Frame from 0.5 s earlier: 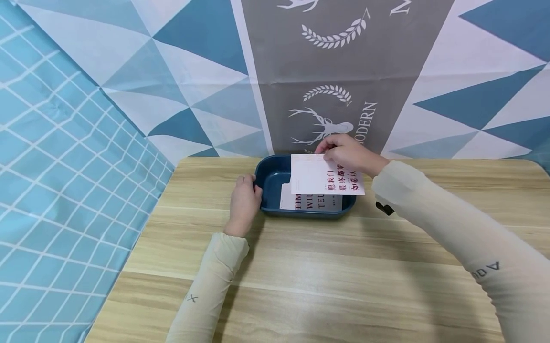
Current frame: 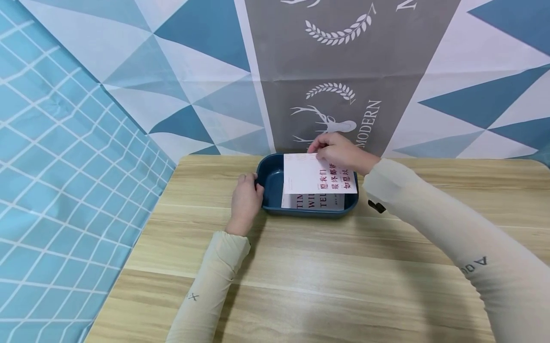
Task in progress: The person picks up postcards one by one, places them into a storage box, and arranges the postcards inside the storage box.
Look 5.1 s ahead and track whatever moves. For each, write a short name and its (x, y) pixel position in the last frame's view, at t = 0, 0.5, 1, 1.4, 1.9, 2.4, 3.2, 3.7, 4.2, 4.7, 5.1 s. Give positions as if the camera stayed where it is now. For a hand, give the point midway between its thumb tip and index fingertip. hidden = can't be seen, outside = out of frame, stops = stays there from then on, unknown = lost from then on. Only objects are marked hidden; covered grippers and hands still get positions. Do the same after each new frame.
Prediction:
white postcard with red Chinese characters: (320, 173) (312, 176) (310, 179) (311, 181) (311, 184) (311, 186) (308, 191) (307, 194) stops
right hand: (310, 153) (303, 155) (300, 159) (301, 162) (302, 165) (304, 167) (302, 174) (301, 178) (302, 181) (302, 184) (302, 186)

